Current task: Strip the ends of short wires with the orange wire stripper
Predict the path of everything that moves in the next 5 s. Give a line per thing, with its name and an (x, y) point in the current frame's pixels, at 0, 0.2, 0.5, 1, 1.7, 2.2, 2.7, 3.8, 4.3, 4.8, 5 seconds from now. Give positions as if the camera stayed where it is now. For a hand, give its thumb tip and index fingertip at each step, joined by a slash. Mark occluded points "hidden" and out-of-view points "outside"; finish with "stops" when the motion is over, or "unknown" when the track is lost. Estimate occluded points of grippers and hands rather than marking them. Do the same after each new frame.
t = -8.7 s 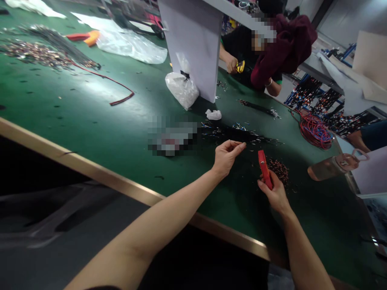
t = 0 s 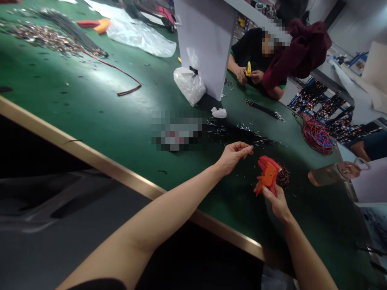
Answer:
orange and red wire stripper: (268, 175) (267, 175) (265, 175) (265, 173) (258, 186) (248, 190) (248, 190) (251, 188) (276, 174) (269, 166) (267, 166)
short black wire: (253, 150) (254, 151) (255, 153) (255, 154) (254, 150) (258, 158) (263, 165) (253, 153) (254, 153) (257, 157) (258, 158)
left hand: (256, 148)/(250, 151) (256, 150)/(250, 153) (257, 151)/(251, 154) (257, 151)/(251, 154) (256, 149)/(250, 151) (260, 158)/(255, 159) (263, 163)/(257, 164) (256, 151)/(249, 154) (257, 152)/(251, 155) (260, 156)/(254, 158) (260, 158)/(255, 159)
right hand: (262, 187)/(258, 181) (261, 188)/(257, 181) (259, 186)/(257, 188) (256, 184)/(260, 194) (258, 195)/(263, 183) (263, 177)/(263, 171) (269, 172)/(267, 176) (259, 196)/(260, 184) (264, 184)/(262, 177) (259, 176)/(258, 172) (258, 176)/(257, 171)

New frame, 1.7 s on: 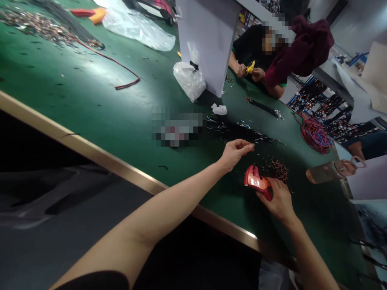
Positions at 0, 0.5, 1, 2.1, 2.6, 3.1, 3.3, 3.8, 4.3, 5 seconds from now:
orange and red wire stripper: (258, 182) (248, 187) (248, 187) (251, 184) (275, 171) (269, 163) (267, 163) (269, 163) stops
short black wire: (254, 147) (259, 155) (263, 162) (253, 150) (255, 150) (258, 153) (258, 155) (261, 159) stops
left hand: (256, 146)/(251, 148) (260, 155)/(255, 156) (263, 160)/(257, 161) (256, 148)/(250, 151) (257, 149)/(252, 152) (260, 153)/(254, 155) (261, 154)/(255, 156) (262, 160)/(257, 160) (262, 161)/(259, 161) (264, 163)/(260, 162)
right hand: (257, 191)/(263, 180) (263, 174)/(262, 168) (269, 169)/(267, 173) (258, 192)/(260, 180) (264, 181)/(262, 174) (259, 173)/(258, 169) (257, 172)/(257, 168) (258, 172)/(256, 168) (259, 171)/(256, 172) (262, 172)/(259, 181)

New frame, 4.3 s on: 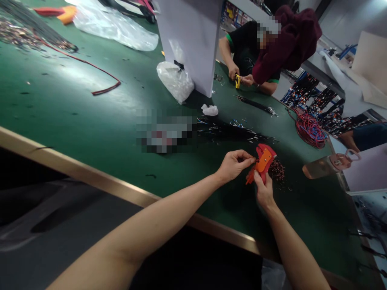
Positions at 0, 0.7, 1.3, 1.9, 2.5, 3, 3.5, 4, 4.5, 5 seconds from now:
orange and red wire stripper: (263, 164) (265, 166) (269, 166) (240, 183) (244, 185) (244, 185) (238, 182) (269, 177) (268, 176) (266, 178)
short black wire: (255, 160) (255, 162) (248, 147) (251, 151) (260, 169) (258, 168) (241, 144) (247, 150) (252, 158) (253, 161)
left hand: (256, 161)/(254, 161) (258, 163)/(255, 163) (249, 147)/(245, 149) (252, 152)/(248, 152) (261, 167)/(256, 171) (259, 165)/(254, 166) (244, 143)/(239, 145) (248, 148)/(242, 151) (253, 155)/(247, 158) (256, 158)/(249, 161)
right hand: (254, 172)/(252, 173) (257, 173)/(255, 181) (259, 175)/(260, 168) (251, 179)/(250, 173) (264, 174)/(261, 175) (259, 174)/(256, 173) (244, 191)/(244, 177) (269, 191)/(258, 182) (268, 192)/(256, 183) (264, 194)/(254, 187)

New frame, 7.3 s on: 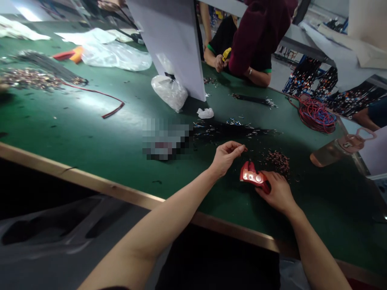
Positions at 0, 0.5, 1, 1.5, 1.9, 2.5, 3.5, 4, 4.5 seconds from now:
orange and red wire stripper: (255, 178) (266, 168) (278, 165) (276, 166) (274, 166) (274, 165) (284, 164) (275, 167) (272, 167)
short black wire: (246, 148) (248, 150) (267, 153) (267, 161) (268, 163) (269, 165) (266, 157) (260, 151) (261, 153)
left hand: (247, 147)/(244, 150) (249, 150)/(244, 150) (268, 153)/(263, 154) (269, 161)/(264, 161) (271, 163)/(264, 163) (270, 165)/(266, 165) (267, 156)/(263, 158) (262, 149)/(257, 152) (263, 151)/(257, 155)
right hand: (258, 187)/(259, 173) (261, 181)/(265, 169) (271, 176)/(268, 169) (270, 177)/(266, 172) (265, 180)/(263, 172) (267, 176)/(266, 176) (277, 172)/(270, 178) (273, 179)/(263, 179) (269, 181)/(261, 181)

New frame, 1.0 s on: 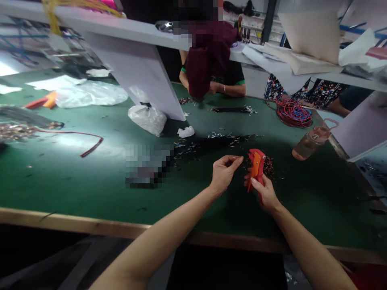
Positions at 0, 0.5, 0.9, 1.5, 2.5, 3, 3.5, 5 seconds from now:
short black wire: (243, 159) (246, 166) (246, 167) (248, 169) (243, 163) (236, 158) stops
left hand: (243, 158)/(240, 160) (247, 165)/(243, 166) (248, 167)/(244, 168) (249, 169)/(246, 169) (242, 161)/(242, 163) (236, 155)/(235, 159) stops
right hand: (250, 179)/(249, 173) (249, 180)/(247, 176) (246, 184)/(245, 176) (248, 180)/(248, 179) (255, 175)/(252, 181) (251, 182)/(245, 183) (248, 184)/(243, 185) (245, 183)/(252, 193)

